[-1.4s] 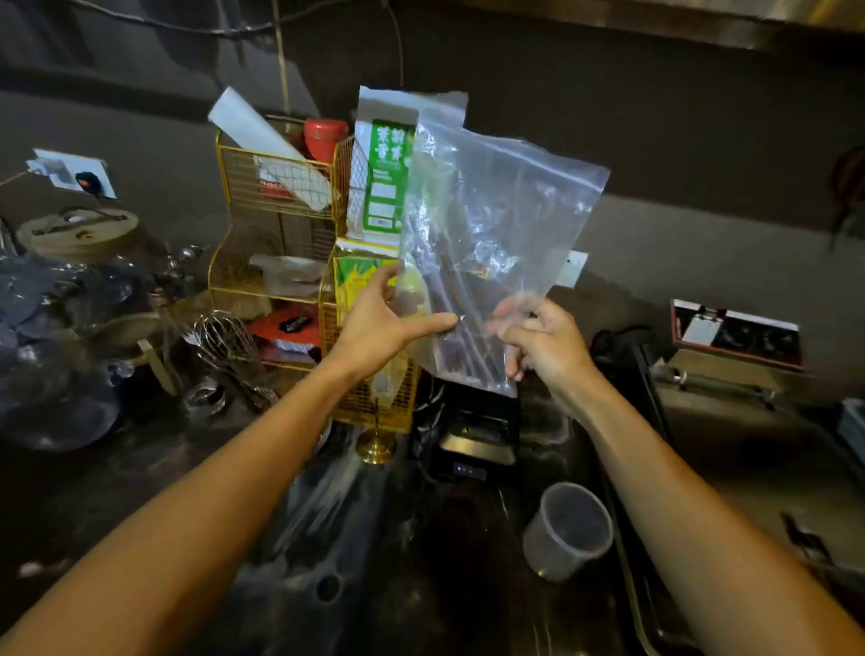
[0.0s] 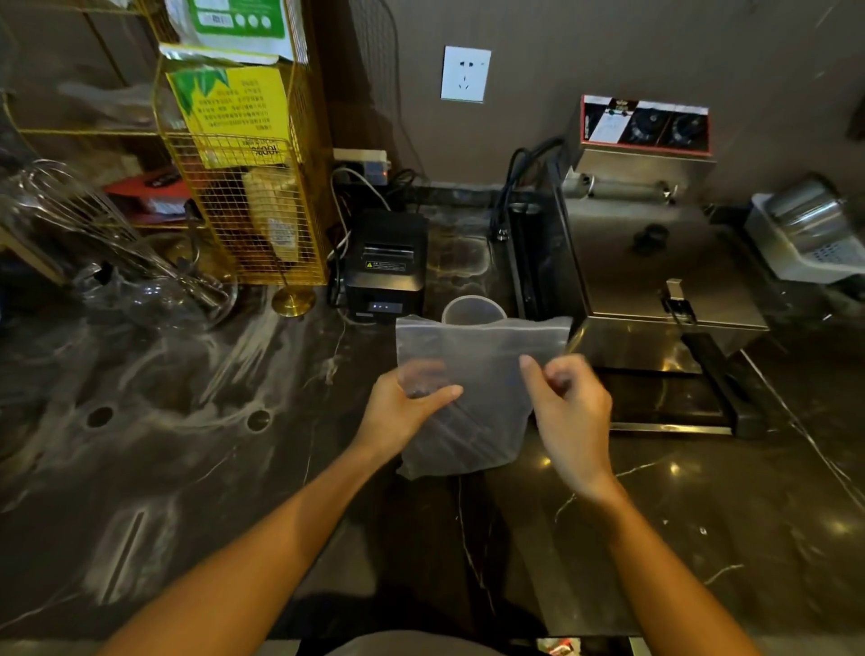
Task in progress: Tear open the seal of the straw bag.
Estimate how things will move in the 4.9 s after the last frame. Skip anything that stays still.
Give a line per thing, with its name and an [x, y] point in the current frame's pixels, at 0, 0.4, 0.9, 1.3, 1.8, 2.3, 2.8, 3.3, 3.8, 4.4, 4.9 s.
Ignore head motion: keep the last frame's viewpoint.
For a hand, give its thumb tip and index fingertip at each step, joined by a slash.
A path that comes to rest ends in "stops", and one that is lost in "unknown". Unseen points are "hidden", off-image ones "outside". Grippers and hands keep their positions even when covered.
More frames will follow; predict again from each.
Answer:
clear zip plastic bag: [470, 392] [466, 402] [467, 411] [482, 393] [495, 395] [497, 393] [508, 384] [511, 381] [495, 390] [501, 383] [516, 338]
bunch of wrapped brown straws: [462, 436] [456, 438] [457, 442] [470, 417] [482, 425] hidden hidden hidden [483, 428] [481, 423] [506, 388]
left hand: [454, 392]/[446, 367] [443, 351]/[454, 343] [467, 367]/[477, 356] [480, 369]/[490, 363] [499, 372]/[506, 375] [494, 367]/[505, 369] [495, 365]/[504, 365] [483, 359]/[485, 361] [444, 323]/[446, 322] [506, 373]/[511, 369] [495, 318]/[499, 314]
right hand: [519, 363]/[527, 381] [492, 327]/[479, 349] [479, 344]/[475, 363] [496, 342]/[487, 359] [510, 358]/[501, 374] [525, 369]/[513, 385] [532, 360]/[550, 350] [546, 357]/[558, 355] [575, 353]/[575, 385] [571, 353]/[549, 375] [563, 394]/[541, 398]

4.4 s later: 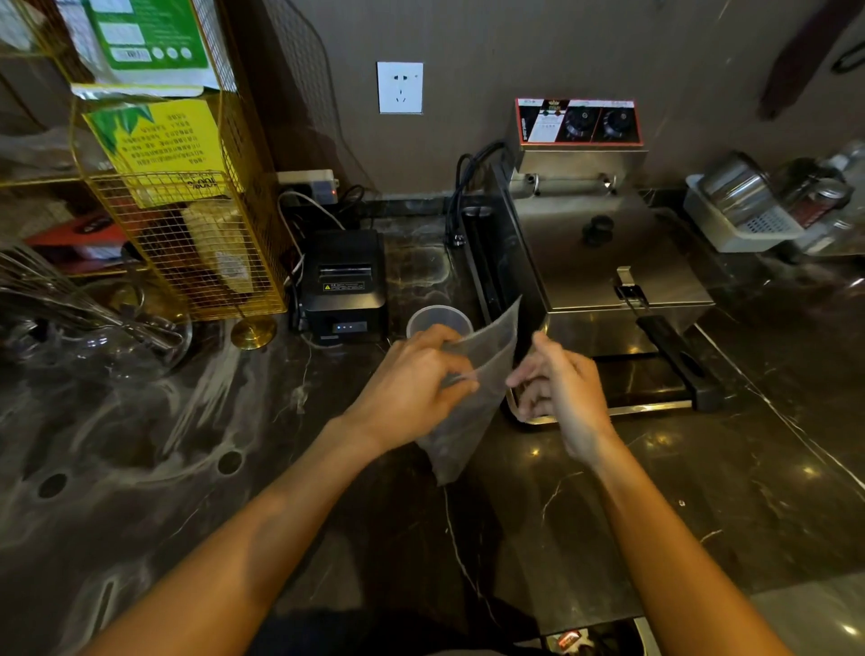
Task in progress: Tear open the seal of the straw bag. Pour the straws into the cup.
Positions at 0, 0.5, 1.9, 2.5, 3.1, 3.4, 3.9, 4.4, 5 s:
clear zip plastic bag: [469, 392] [488, 331] [443, 202] [417, 192] [407, 169] [383, 174] [375, 159] [374, 131] [413, 71]
bunch of wrapped brown straws: [457, 433] [478, 393] [504, 257] [461, 278] [434, 312] stops
left hand: [472, 382]/[477, 377] [452, 332]/[457, 326] [407, 323]/[410, 325] [402, 328]/[407, 333] [405, 326]/[412, 328] [402, 331]/[409, 332] [406, 320]/[415, 320] [404, 307]/[413, 306] [385, 268]/[394, 276]
right hand: [535, 352]/[516, 376] [533, 392]/[513, 398] [560, 215]/[554, 213] [548, 196]/[543, 200] [533, 166]/[534, 171] [506, 170]/[499, 170] [516, 148]/[515, 155] [538, 108]/[531, 112] [600, 88]/[586, 79]

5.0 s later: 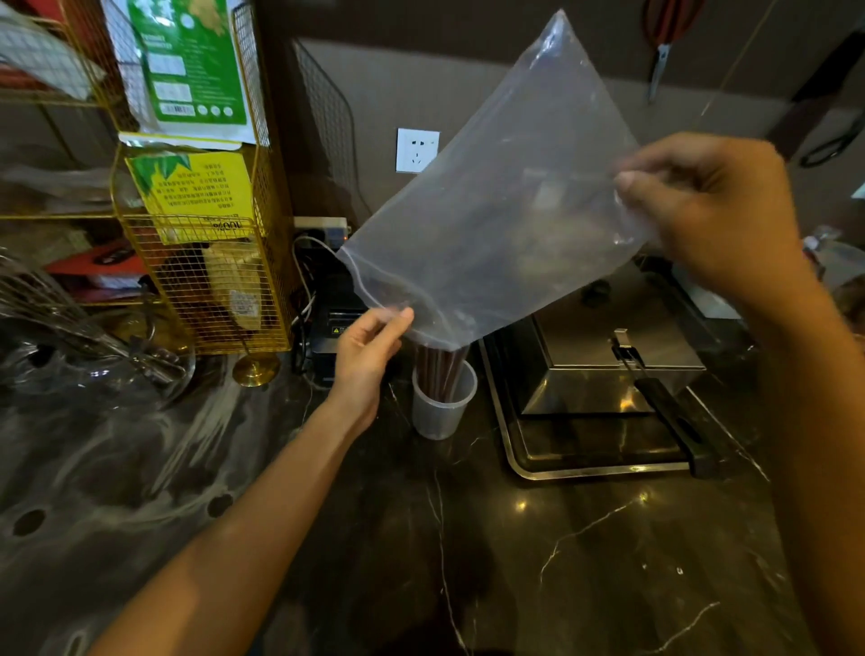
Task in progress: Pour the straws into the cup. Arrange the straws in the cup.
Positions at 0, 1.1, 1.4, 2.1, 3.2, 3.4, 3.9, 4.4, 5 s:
clear zip plastic bag: [497, 200] [303, 503] [341, 516] [388, 502] stops
bunch of wrapped brown straws: [439, 363] [439, 363] [439, 363] [443, 356] [439, 381] [441, 382] [439, 383] [440, 384] [438, 390]
single wrapped brown straw: hidden hidden hidden hidden hidden hidden hidden [459, 383] [488, 333]
left hand: [403, 321]/[411, 328] [212, 521]/[205, 506] [278, 498]/[261, 485] [431, 359]/[427, 342] [426, 390]/[435, 379] [422, 401]/[435, 375] [433, 390]/[422, 368] [426, 386]/[418, 362] [428, 381]/[436, 375]
right hand: [614, 186]/[603, 177] [402, 481]/[404, 490] [429, 500]/[445, 511] [455, 361]/[461, 345] [448, 379]/[444, 374] [461, 383]/[457, 371] [450, 388]/[452, 393] [466, 372]/[463, 378] [515, 307]/[505, 314]

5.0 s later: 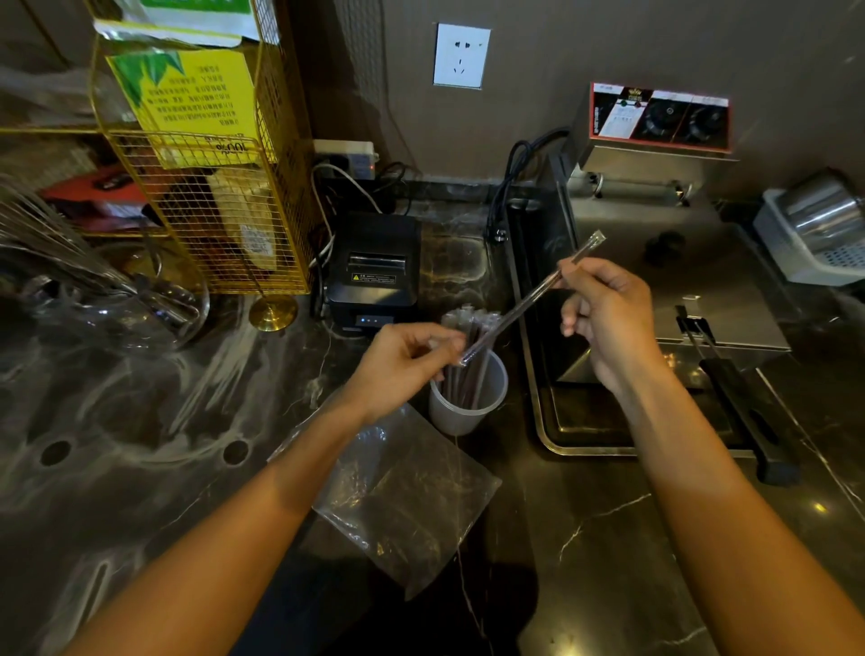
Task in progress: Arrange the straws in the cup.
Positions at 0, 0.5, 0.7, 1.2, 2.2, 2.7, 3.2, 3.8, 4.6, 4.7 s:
bunch of wrapped brown straws: [468, 358] [468, 358] [468, 358] [464, 374] [480, 362] [469, 355] [471, 356] [471, 355] [487, 281] [488, 279]
single wrapped brown straw: [531, 298] [476, 318] [474, 323] [475, 358] hidden hidden hidden hidden hidden hidden
translucent plastic cup: [466, 396] [466, 396] [466, 396] [466, 396] [466, 396] [466, 396] [466, 396] [469, 393] [486, 318] [487, 318]
left hand: [455, 349]/[464, 342] [440, 309]/[450, 289] [455, 275]/[470, 260] [483, 333]/[495, 318] [478, 344]/[487, 321] [444, 327]/[418, 292] [455, 347]/[459, 350] [445, 373]/[445, 366] [462, 299]/[467, 296] [464, 297]/[469, 294]
right hand: [568, 268]/[554, 274] [527, 329]/[532, 324] [481, 359]/[476, 350] [469, 361]/[467, 370] [480, 369]/[473, 371] [491, 345]/[483, 351] [491, 342]/[490, 360] [496, 374]/[495, 379] [518, 295]/[512, 317] [521, 294]/[515, 319]

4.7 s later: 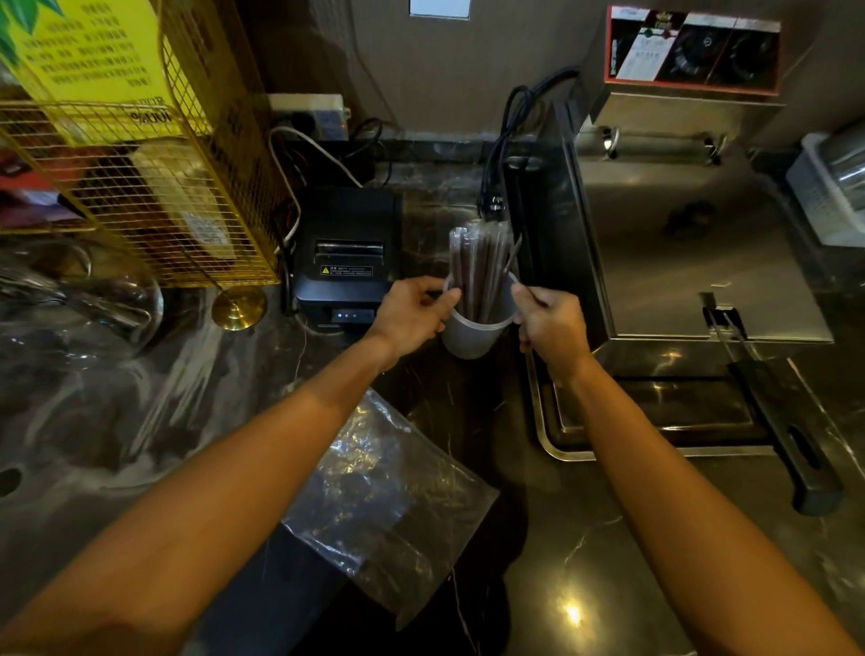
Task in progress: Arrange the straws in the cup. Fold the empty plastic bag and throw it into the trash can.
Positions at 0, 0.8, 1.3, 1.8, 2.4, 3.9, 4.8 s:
clear zip plastic bag: [383, 503] [371, 502] [421, 507] [491, 544] [515, 522] [497, 507] [484, 536]
left hand: [452, 291]/[458, 287] [359, 471]/[358, 463] [349, 498]/[331, 494] [418, 490]/[431, 489] [441, 508]/[450, 532] [433, 505]/[426, 436] [426, 480]/[433, 453]
right hand: [519, 286]/[513, 316] [426, 470]/[441, 442] [482, 538]/[486, 523] [544, 539]/[531, 535] [597, 491]/[565, 493] [564, 523]/[580, 454] [545, 498]/[535, 506]

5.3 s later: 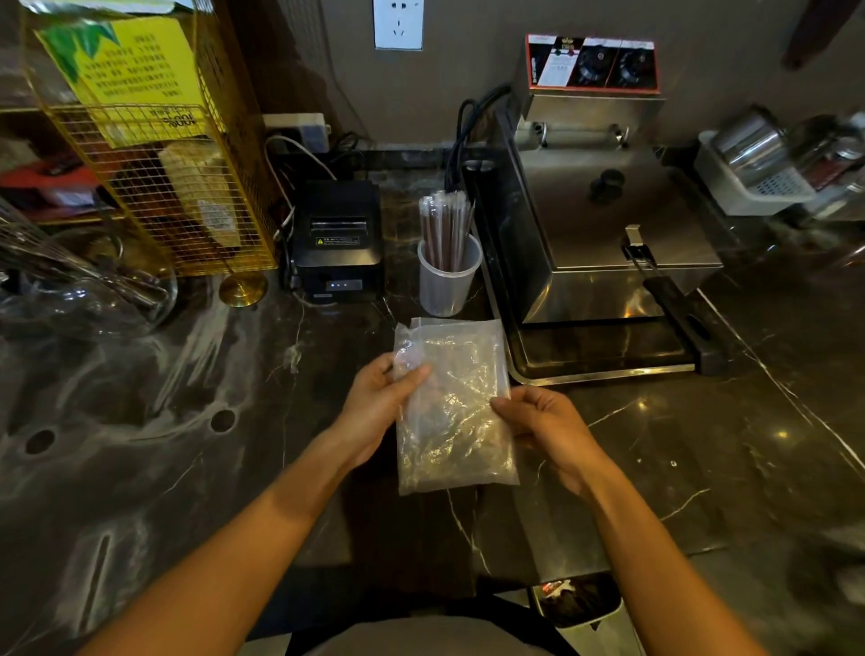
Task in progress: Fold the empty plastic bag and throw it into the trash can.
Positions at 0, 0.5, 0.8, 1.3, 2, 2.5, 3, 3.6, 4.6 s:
clear zip plastic bag: [454, 404] [457, 401] [474, 397] [503, 432] [599, 439] [657, 494] [774, 568] [756, 637] [635, 568]
left hand: [424, 374]/[427, 359] [431, 389]/[438, 379] [439, 392]/[453, 372] [462, 402]/[479, 398] [575, 410]/[577, 411] [624, 486]/[637, 475] [751, 573]/[748, 565] outside/[743, 655] [631, 602]/[612, 587]
right hand: [497, 400]/[494, 405] [499, 404]/[493, 407] [518, 404]/[506, 385] [551, 414]/[547, 411] [635, 440]/[617, 434] [681, 527]/[670, 518] [816, 614]/[817, 613] outside [647, 600]/[641, 607]

